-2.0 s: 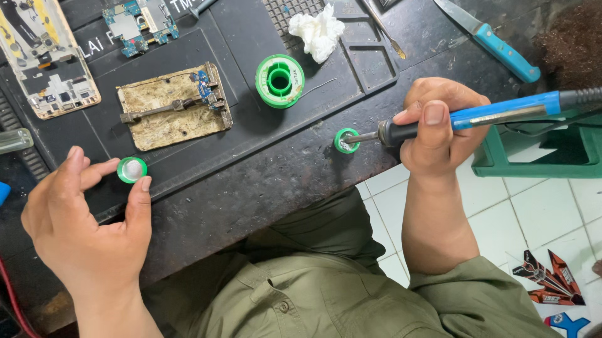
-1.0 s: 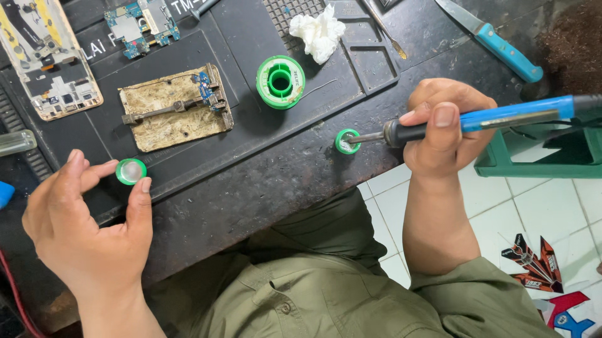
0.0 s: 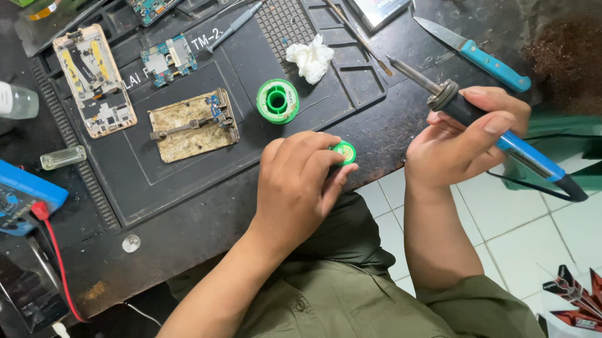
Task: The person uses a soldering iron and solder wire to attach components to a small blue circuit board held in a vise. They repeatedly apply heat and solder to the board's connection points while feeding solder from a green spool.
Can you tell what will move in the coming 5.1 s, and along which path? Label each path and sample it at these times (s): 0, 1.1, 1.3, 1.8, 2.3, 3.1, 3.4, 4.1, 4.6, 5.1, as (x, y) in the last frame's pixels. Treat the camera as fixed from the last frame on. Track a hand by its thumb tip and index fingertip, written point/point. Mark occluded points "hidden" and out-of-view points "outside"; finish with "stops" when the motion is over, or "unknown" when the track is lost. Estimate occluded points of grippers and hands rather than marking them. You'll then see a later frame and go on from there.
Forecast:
blue soldering iron: (484, 127) (519, 117) (518, 119) (501, 125) (379, 138) (305, 121) stops
small green jar lid: (344, 153) hidden hidden (416, 35) stops
green solder wire spool: (277, 101) (277, 101) (277, 101) (287, 106) (117, 130) (140, 150) (148, 149) stops
left hand: (351, 163)/(338, 161) (418, 46)/(420, 47) (408, 36)/(417, 30) (297, 127)/(296, 83) (152, 138)/(134, 111) (173, 147)/(157, 136) (177, 143)/(161, 135) stops
right hand: (504, 119)/(473, 99) (540, 124)/(530, 90) (534, 130)/(534, 91) (500, 145)/(457, 140) (347, 130)/(379, 115) (279, 115)/(305, 118) (276, 114)/(302, 120) (277, 114)/(303, 118) (274, 116)/(301, 121) (279, 114)/(303, 118)

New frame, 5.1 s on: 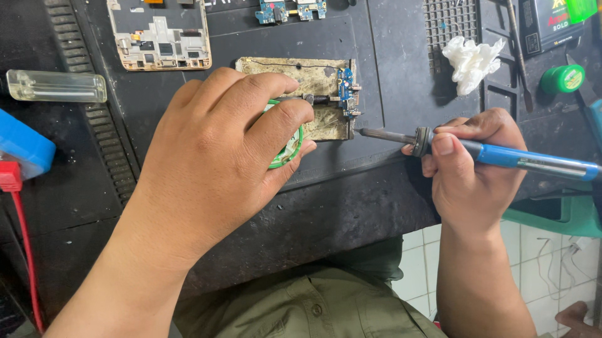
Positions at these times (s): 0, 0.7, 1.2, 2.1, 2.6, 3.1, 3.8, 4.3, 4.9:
blue soldering iron: (478, 153) (478, 153) (477, 153) (477, 154) (480, 152) (486, 155) (554, 167) (549, 157) (520, 119)
green solder wire spool: (279, 136) (280, 136) (281, 135) (283, 136) (284, 134) (283, 137) (361, 65) (407, 22) (407, 22)
worn metal vise with small blue circuit board: (298, 98) (298, 98) (298, 98) (298, 98) (298, 98) (298, 98) (298, 98) (298, 98) (314, 104)
right hand: (445, 132)/(459, 142) (446, 133)/(460, 140) (444, 133)/(455, 143) (443, 135)/(456, 142) (445, 134)/(460, 140) (460, 136)/(466, 139) (572, 151)/(538, 151) (555, 136)/(531, 141) (500, 105)/(493, 109)

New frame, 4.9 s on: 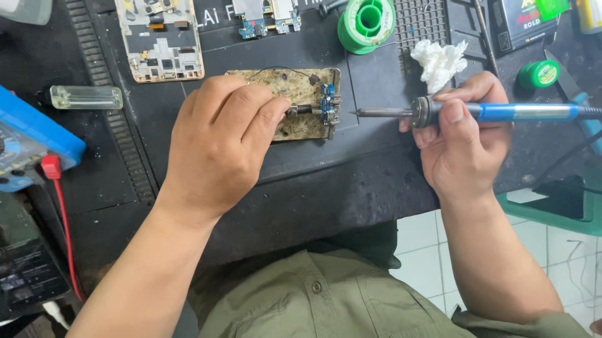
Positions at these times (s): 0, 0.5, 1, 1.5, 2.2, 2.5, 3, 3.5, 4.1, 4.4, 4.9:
blue soldering iron: (472, 113) (462, 108) (462, 109) (463, 112) (458, 112) stops
left hand: (275, 98)/(279, 98) (279, 104)/(288, 102) (282, 101)/(290, 99) (288, 101)/(288, 100) (284, 101)/(291, 99) (288, 102)/(290, 99) (288, 101)/(292, 100) (290, 103)/(291, 99) (288, 101)/(290, 98) (286, 96)/(292, 98) (287, 94)/(291, 98)
right hand: (451, 100)/(451, 104) (441, 98)/(449, 104) (439, 98)/(447, 104) (440, 100)/(449, 106) (434, 102)/(446, 105) stops

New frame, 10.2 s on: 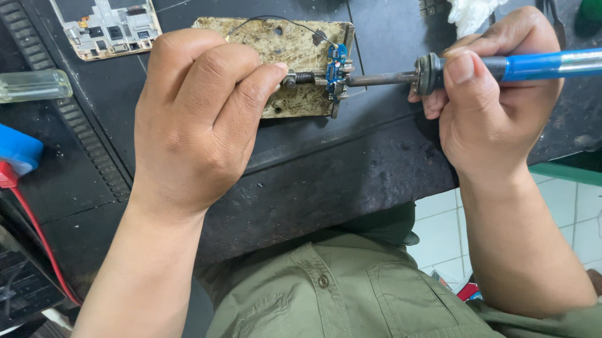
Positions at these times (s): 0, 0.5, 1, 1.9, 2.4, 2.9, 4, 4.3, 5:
blue soldering iron: (499, 69) (506, 67) (505, 69) (502, 71) (505, 71) (499, 74) (550, 79) outside outside
worn metal vise with small blue circuit board: (278, 69) (279, 70) (278, 71) (278, 70) (277, 69) (278, 70) (272, 82) (281, 88) (281, 88)
left hand: (266, 64)/(271, 67) (265, 64)/(272, 66) (263, 65)/(274, 70) (266, 67)/(275, 68) (265, 64)/(275, 67) (270, 65)/(276, 67) (259, 72)/(273, 76) (339, 79)/(315, 50) (296, 24)/outside
right hand: (461, 52)/(480, 56) (468, 50)/(487, 53) (468, 52)/(484, 56) (462, 55)/(479, 57) (461, 57)/(478, 58) (456, 58)/(469, 60) (524, 57)/(522, 60) outside outside

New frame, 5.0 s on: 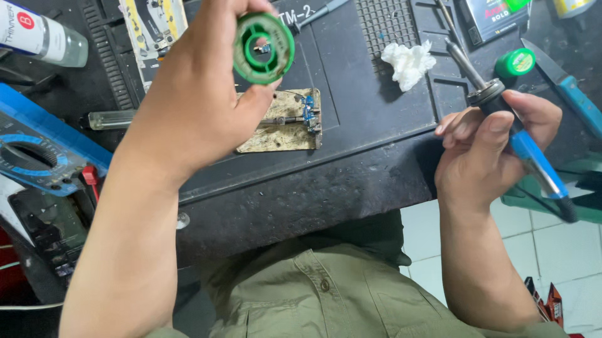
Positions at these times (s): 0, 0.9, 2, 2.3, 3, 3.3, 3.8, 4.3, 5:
blue soldering iron: (510, 130) (446, 171) (417, 182) (406, 177) (365, 178) (356, 187) (344, 189) (339, 188) (337, 188)
green solder wire spool: (262, 49) (228, 135) (350, 188) (223, 183) (228, 146) (230, 141) stops
worn metal vise with small blue circuit board: (275, 121) (275, 121) (301, 145) (310, 138) stops
left hand: (276, 84)/(268, 22) (246, 153)/(222, 119) (349, 187)/(331, 151) (259, 181)/(215, 160) (261, 150)/(233, 114) (261, 141)/(231, 111) (264, 139)/(235, 112) stops
right hand: (499, 118)/(504, 107) (419, 161)/(426, 156) (367, 178)/(403, 172) (351, 179)/(387, 168) (357, 175)/(366, 150) (333, 175)/(352, 168) (319, 175)/(337, 169) (314, 175)/(332, 169) (311, 174)/(330, 171)

